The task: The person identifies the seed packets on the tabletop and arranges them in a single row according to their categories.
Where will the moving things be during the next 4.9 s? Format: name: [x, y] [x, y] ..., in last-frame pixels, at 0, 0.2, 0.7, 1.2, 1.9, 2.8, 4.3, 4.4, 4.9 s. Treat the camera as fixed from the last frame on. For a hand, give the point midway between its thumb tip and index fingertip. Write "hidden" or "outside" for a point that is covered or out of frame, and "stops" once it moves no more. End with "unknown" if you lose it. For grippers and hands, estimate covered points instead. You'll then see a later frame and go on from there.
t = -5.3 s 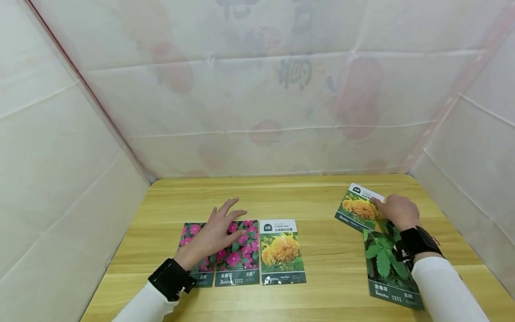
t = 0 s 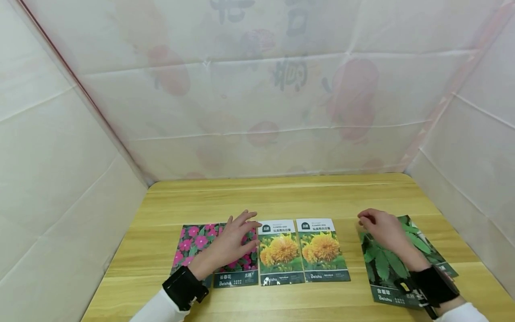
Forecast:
green mimosa seed packet: [389, 267] [389, 267] [390, 266] [380, 255] [377, 253] [371, 251] [367, 247] stops
left hand: [256, 237] [255, 237] [254, 238] [256, 238] [253, 238] [254, 237] [250, 237] [250, 237] [244, 235]
right hand: [357, 218] [368, 227] [365, 251] [355, 244] [398, 238] [366, 237] [377, 233] [377, 232] [416, 243]

